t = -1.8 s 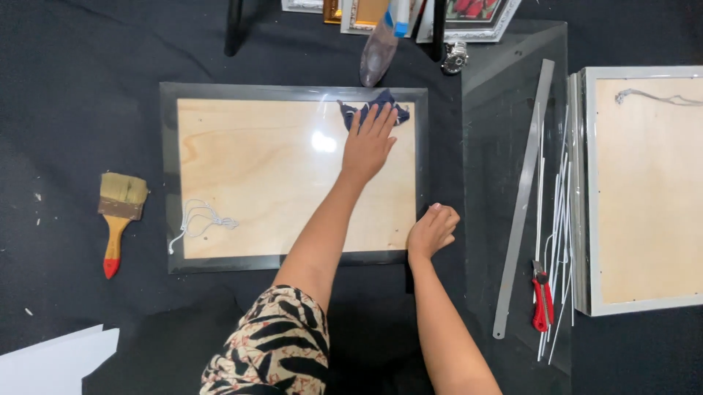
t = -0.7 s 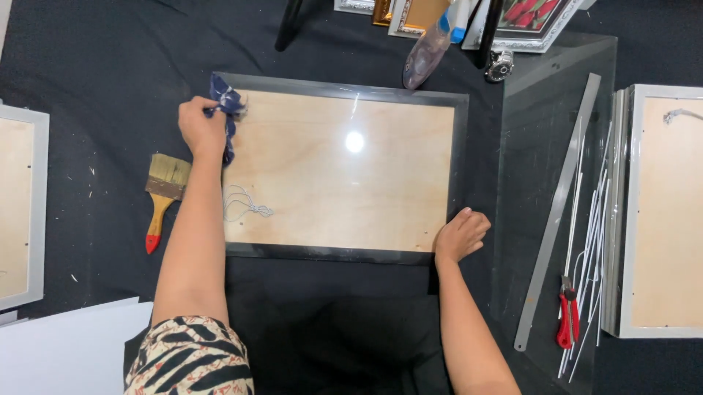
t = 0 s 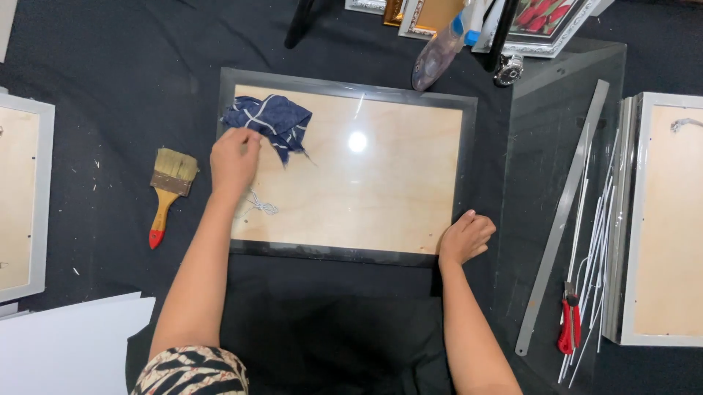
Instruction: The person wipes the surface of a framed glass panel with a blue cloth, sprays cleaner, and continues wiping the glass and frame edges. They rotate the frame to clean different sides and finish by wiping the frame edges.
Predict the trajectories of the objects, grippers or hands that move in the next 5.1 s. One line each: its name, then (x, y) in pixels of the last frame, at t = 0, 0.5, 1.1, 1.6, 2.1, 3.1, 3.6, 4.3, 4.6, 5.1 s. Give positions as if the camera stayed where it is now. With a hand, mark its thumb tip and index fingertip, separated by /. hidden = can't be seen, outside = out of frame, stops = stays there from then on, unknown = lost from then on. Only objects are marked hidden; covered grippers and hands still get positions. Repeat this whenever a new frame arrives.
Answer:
blue patterned cloth: (272, 121) (259, 82) (220, 85) (342, 102) (465, 118) (428, 163) (412, 189) (363, 222) (187, 230) (337, 234)
left hand: (256, 136)/(260, 140) (264, 98)/(256, 78) (224, 91)/(222, 88) (337, 122)/(346, 109) (467, 141)/(474, 124) (417, 174)/(424, 167) (413, 210)/(417, 194) (359, 242)/(371, 225) (201, 239)/(185, 225) (337, 252)/(342, 236)
right hand: (474, 213)/(469, 222) (473, 212)/(469, 222) (474, 214)/(470, 223) (474, 213)/(470, 223) (473, 210)/(470, 220) (471, 212)/(468, 221) (469, 209)/(467, 218) (460, 214)/(461, 217) (456, 215)/(458, 217) (462, 219)/(458, 215)

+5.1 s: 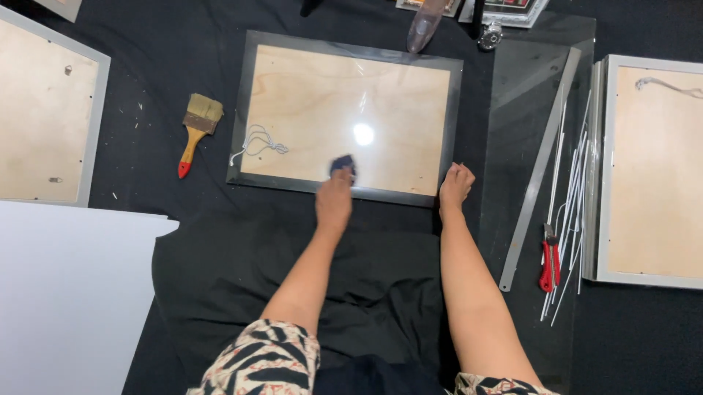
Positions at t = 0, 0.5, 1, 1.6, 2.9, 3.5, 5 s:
blue patterned cloth: (343, 167) (435, 171) (441, 151) (453, 63) (443, 205) (469, 195) (367, 168)
left hand: (342, 182)/(347, 169) (437, 200)/(445, 176) (362, 179)/(356, 153) (360, 177)/(356, 150) (247, 168)/(233, 166) (228, 156)/(223, 157) (214, 142)/(235, 152)
right hand: (455, 165)/(451, 165) (460, 176)/(455, 167) (428, 161)/(442, 146) (440, 70)/(458, 55) (454, 186)/(462, 192) (476, 171)/(487, 172) (344, 170)/(345, 159)

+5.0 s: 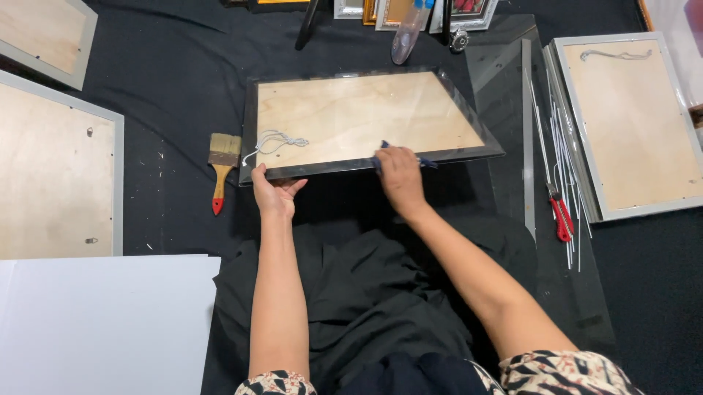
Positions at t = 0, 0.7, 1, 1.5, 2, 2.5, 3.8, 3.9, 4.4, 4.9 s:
blue patterned cloth: (398, 157) (342, 166) (385, 160) (440, 155) (334, 167) (339, 165) (422, 160) (446, 157) (443, 158) (453, 162)
left hand: (259, 159)/(273, 168) (263, 161)/(271, 170) (265, 164)/(276, 171) (222, 166)/(249, 157) (241, 164)/(251, 147) (224, 161)/(255, 146) (234, 166)/(251, 150) (243, 165)/(254, 152) (385, 188)/(391, 145) (389, 168)/(403, 150)
right hand: (375, 164)/(377, 152) (319, 178)/(323, 160) (378, 165)/(371, 157) (437, 156)/(432, 152) (315, 172)/(313, 170) (330, 171)/(324, 163) (421, 161)/(415, 155) (442, 159)/(439, 152) (436, 161)/(432, 154) (441, 168)/(434, 157)

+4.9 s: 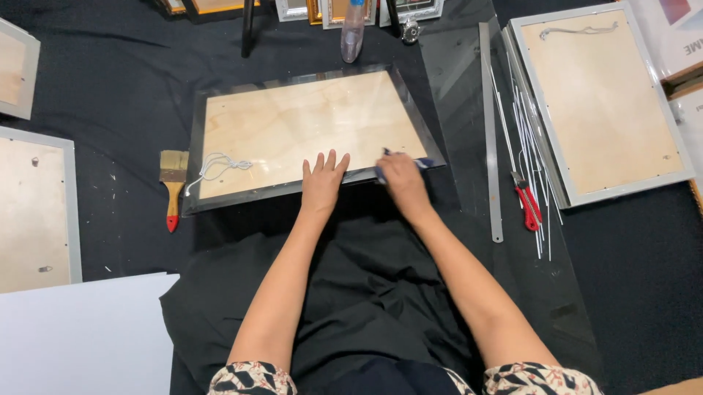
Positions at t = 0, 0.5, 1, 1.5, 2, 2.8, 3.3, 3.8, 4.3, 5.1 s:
blue patterned cloth: (398, 166) (394, 159) (407, 154) (425, 151) (422, 150) (252, 179) (287, 175) (304, 174) (395, 165) (420, 196)
dark-edged framed glass panel: (308, 132) (306, 130) (303, 127) (300, 127) (300, 124) (286, 129) (289, 128) (297, 131) (293, 128) (302, 158)
left hand: (335, 176)/(348, 156) (330, 172)/(346, 152) (328, 172)/(345, 150) (329, 176)/(346, 150) (160, 183)/(134, 187) (186, 186)/(180, 170) (188, 187)/(182, 172) (188, 189)/(182, 174) (208, 172)/(200, 173) (323, 219)/(319, 204)
right hand: (387, 172)/(377, 162) (383, 163)/(375, 157) (395, 156)/(389, 153) (421, 152)/(420, 147) (423, 149)/(419, 144) (238, 184)/(235, 184) (279, 178)/(277, 173) (297, 180)/(288, 175) (391, 164)/(388, 161) (430, 154)/(403, 163)

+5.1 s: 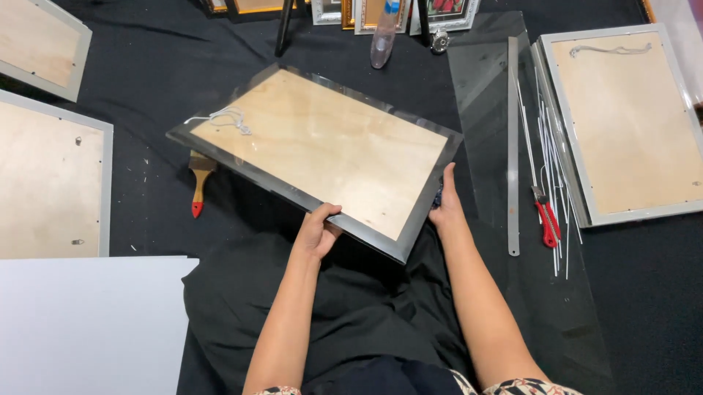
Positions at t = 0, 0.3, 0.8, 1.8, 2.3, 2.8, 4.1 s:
blue patterned cloth: (437, 196) (434, 199) (419, 169) (360, 207) (381, 195) (409, 162) (434, 142)
dark-edged framed glass panel: (325, 151) (336, 141) (334, 128) (336, 124) (328, 126) stops
left hand: (339, 213)/(336, 198) (330, 198)/(329, 189) (311, 177)/(323, 179) (319, 185)/(332, 179) (316, 184)/(332, 179) (310, 188)/(323, 186) (309, 190)/(322, 185)
right hand: (450, 156)/(423, 164) (441, 163)/(430, 168) (418, 153)/(436, 150) (348, 224)/(356, 199) (357, 211)/(355, 198) (393, 169)/(388, 163) (424, 152)/(432, 138)

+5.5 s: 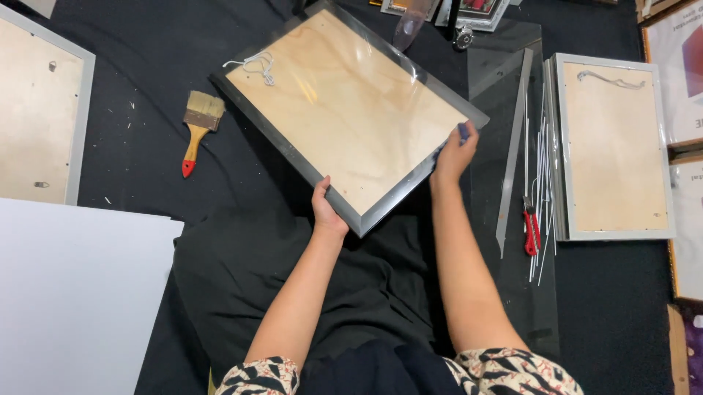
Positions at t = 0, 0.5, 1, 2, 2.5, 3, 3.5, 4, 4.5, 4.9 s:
blue patterned cloth: (461, 134) (467, 161) (434, 169) (367, 186) (346, 190) (264, 161) (241, 157) (287, 149) (392, 132) (295, 152)
dark-edged framed glass panel: (349, 110) (352, 120) (340, 162) (358, 116) (342, 104) (340, 103) (340, 100) (341, 99) (337, 103) (340, 107)
left hand: (329, 173)/(338, 171) (324, 180)/(318, 177) (274, 215)/(275, 204) (249, 154)/(269, 151) (226, 147)/(234, 138) (234, 148)/(237, 142) (233, 154)/(229, 148) (232, 145)/(225, 134) (230, 147)/(220, 134) (226, 154)/(218, 141)
right hand: (455, 129)/(469, 120) (462, 155)/(481, 149) (437, 156)/(415, 167) (369, 162)/(365, 156) (343, 175)/(357, 170) (256, 192)/(245, 172) (234, 171)/(221, 166) (270, 178)/(269, 155) (379, 160)/(380, 135) (292, 169)/(285, 158)

